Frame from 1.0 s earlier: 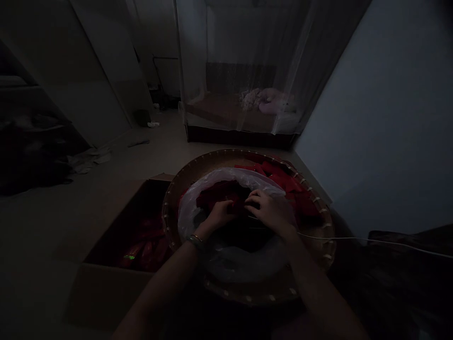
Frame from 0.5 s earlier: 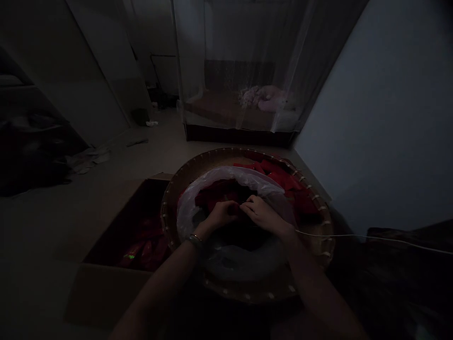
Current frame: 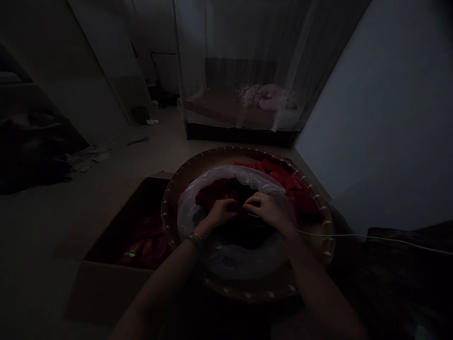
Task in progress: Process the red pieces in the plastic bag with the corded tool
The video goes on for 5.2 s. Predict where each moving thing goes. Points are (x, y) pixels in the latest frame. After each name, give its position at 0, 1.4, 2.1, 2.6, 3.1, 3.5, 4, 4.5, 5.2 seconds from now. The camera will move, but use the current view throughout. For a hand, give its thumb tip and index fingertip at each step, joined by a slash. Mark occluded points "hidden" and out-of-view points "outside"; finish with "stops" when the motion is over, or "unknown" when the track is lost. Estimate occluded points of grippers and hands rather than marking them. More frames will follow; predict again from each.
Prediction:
left hand: (240, 214)/(238, 208) (234, 205)/(234, 199) (234, 206)/(234, 199) (236, 208)/(239, 201) (235, 201)/(238, 200) (235, 203)/(238, 202) (234, 208)/(235, 203) (234, 213)/(236, 211) (236, 207)/(237, 204)
right hand: (245, 204)/(244, 205) (242, 207)/(240, 208) (239, 209)/(236, 204) (243, 207)/(240, 205) (244, 208)/(240, 208) (239, 210)/(236, 210) (240, 207)/(239, 208) (242, 212)/(242, 211) (243, 206)/(240, 203)

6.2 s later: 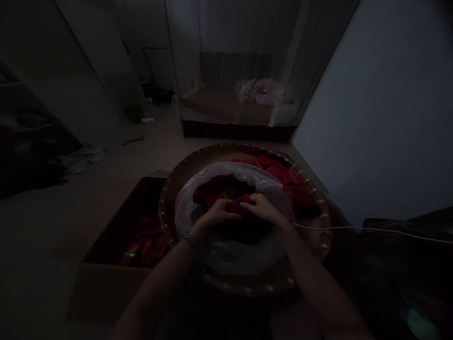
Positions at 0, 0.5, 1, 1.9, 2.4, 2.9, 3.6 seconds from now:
red foil pouch: (239, 205) (238, 198) (241, 202) (229, 192) (233, 196) (242, 212) (242, 208)
black corded heat sealer: (272, 219) (272, 219) (272, 219) (265, 217) (267, 204) (269, 204) (271, 206)
left hand: (241, 218)/(240, 210) (243, 211)/(241, 205) (242, 220)/(241, 216) (235, 207)/(233, 202) (238, 212)/(236, 207) (243, 229)/(243, 225) (241, 227)/(241, 224)
right hand: (241, 204)/(243, 209) (244, 192)/(248, 183) (248, 191)/(250, 193) (261, 227)/(255, 208) (263, 213)/(259, 198) (255, 203)/(252, 196) (259, 200)/(256, 195)

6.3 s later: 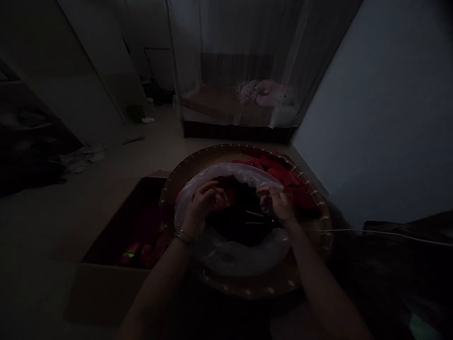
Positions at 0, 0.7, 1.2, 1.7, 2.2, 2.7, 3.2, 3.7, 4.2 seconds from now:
red foil pouch: hidden (221, 198) (236, 198) (238, 205) (238, 209) (237, 207) (238, 204) (240, 203) (244, 202)
left hand: (217, 190)/(220, 185) (218, 200)/(221, 199) (239, 202)/(236, 196) (239, 206)/(237, 211) (239, 203)/(235, 209) (239, 202)/(234, 209) (237, 204)/(238, 206) (237, 207)/(240, 207) (236, 200)/(239, 195)
right hand: (271, 186)/(258, 193) (253, 198)/(248, 204) (250, 203)/(247, 201) (250, 200)/(246, 189) (246, 202)/(240, 189) (250, 199)/(243, 189) (249, 198)/(247, 196) (247, 203)/(247, 207) (246, 206)/(241, 204)

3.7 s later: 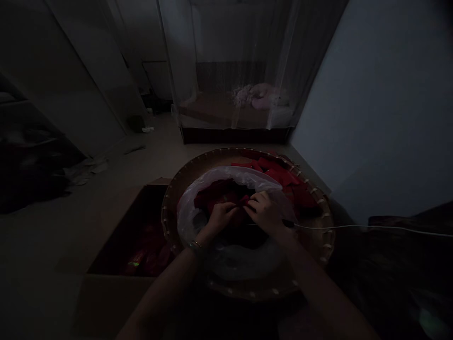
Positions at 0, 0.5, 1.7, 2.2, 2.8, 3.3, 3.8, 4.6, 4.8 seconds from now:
red foil pouch: (240, 205) (244, 204) (230, 204) (227, 203) stops
left hand: (238, 210)/(241, 210) (236, 202)/(239, 198) (229, 212)/(229, 199) (227, 210)/(227, 198) (226, 208)/(226, 197) stops
right hand: (246, 205)/(247, 208) (245, 208)/(241, 207) (255, 192)/(246, 196) (236, 213)/(229, 207) (231, 213)/(223, 208) (231, 231)/(217, 221) (233, 230)/(220, 224) (231, 234)/(217, 224) (230, 223)/(221, 219)

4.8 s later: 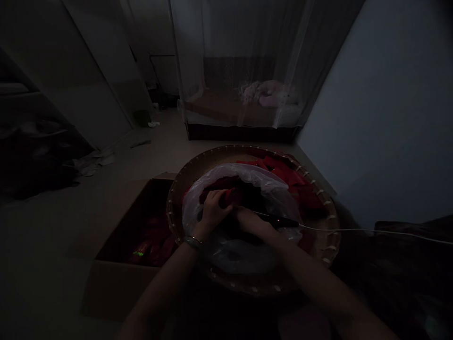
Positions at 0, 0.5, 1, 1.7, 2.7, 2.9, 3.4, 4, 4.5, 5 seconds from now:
handful of dark tea leaves: hidden (243, 201) (249, 197) (256, 191) hidden hidden hidden hidden hidden hidden
left hand: (230, 203)/(228, 192) (229, 203)/(228, 192) (230, 202)/(228, 191) (235, 211)/(236, 198) (236, 211)/(234, 198) (236, 211)/(233, 195) (234, 210)/(237, 189) (235, 212)/(232, 188) stops
right hand: (233, 219)/(225, 215) (238, 208)/(234, 201) (253, 188)/(246, 190) (266, 181)/(258, 181) (243, 197)/(231, 186) (250, 190)/(238, 181) (236, 200)/(235, 192) (235, 202)/(235, 200) (233, 203)/(231, 200) (231, 206)/(232, 204)

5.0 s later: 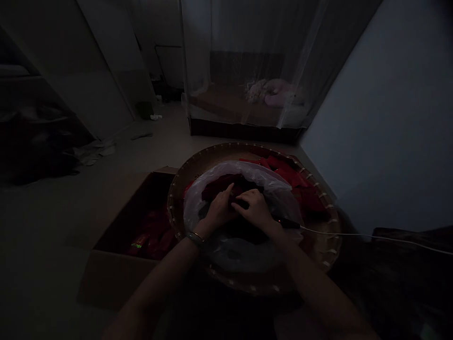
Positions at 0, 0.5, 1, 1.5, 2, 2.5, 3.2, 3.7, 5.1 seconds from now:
red foil pouch: (233, 201) (247, 196) (238, 202) (238, 199) (236, 197) (237, 196) (239, 199) (240, 200) (242, 206)
left hand: (237, 210)/(233, 184) (239, 206)/(240, 200) (241, 215)/(243, 195) (236, 204)/(240, 203) (238, 207)/(240, 207) (239, 209)/(242, 208) (239, 210)/(241, 208) (240, 210)/(241, 209) (242, 198)/(237, 195)
right hand: (233, 204)/(234, 202) (255, 191)/(255, 195) (240, 209)/(241, 211) (258, 189)/(251, 188) (252, 200)/(250, 193) (255, 192)/(251, 186) (245, 202)/(242, 197) (251, 202)/(245, 202) (246, 199)/(246, 198)

